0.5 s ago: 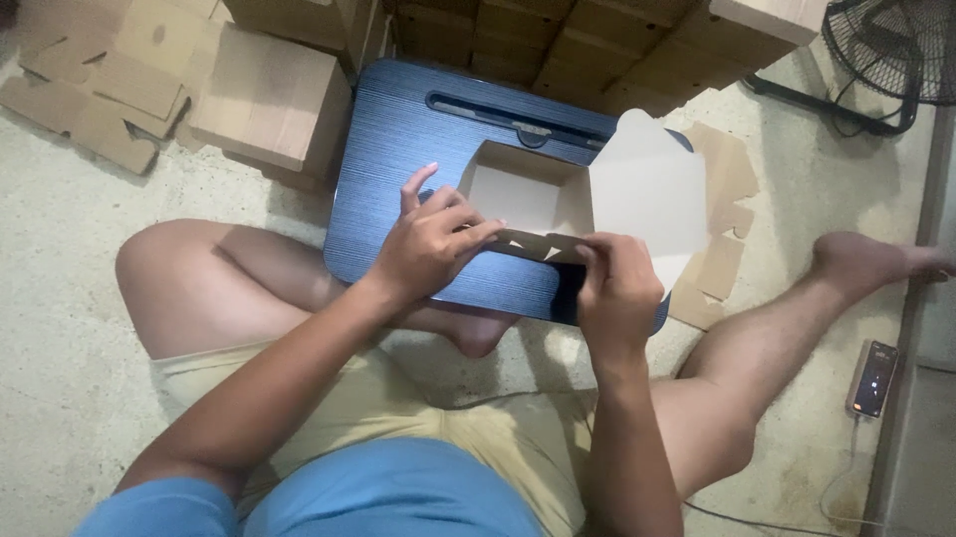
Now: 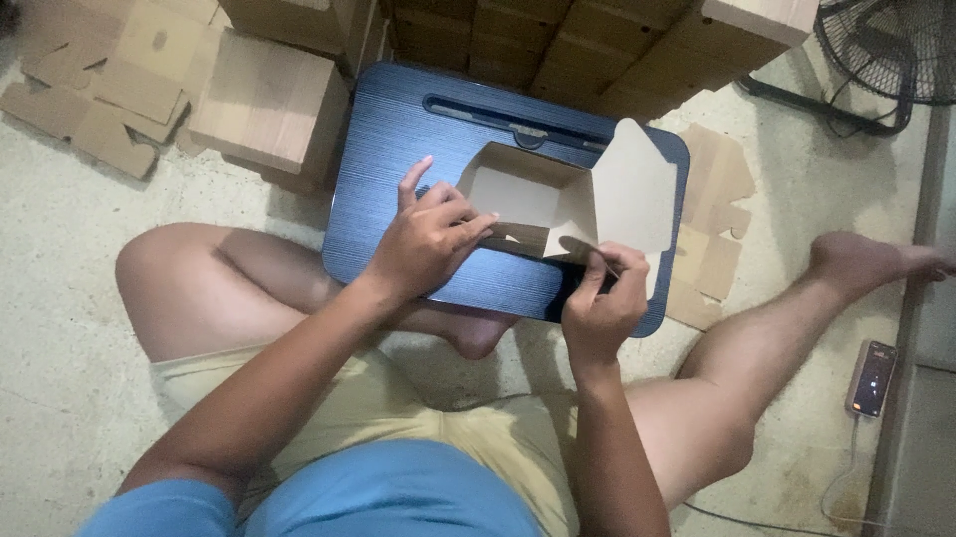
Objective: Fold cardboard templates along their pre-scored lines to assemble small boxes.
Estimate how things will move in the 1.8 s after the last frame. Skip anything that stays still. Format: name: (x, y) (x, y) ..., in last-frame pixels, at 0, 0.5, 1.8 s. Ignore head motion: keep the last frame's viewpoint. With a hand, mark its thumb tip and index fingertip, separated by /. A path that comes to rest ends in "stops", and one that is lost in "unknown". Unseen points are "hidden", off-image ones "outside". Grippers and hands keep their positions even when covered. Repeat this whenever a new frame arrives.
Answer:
small brown cardboard box with hinged lid: (553, 206) (555, 203) (496, 229)
left hand: (491, 229)/(493, 227) (505, 242)/(513, 237) (490, 275)/(446, 147)
right hand: (600, 250)/(603, 254) (539, 235)/(537, 253) (600, 280)/(638, 258)

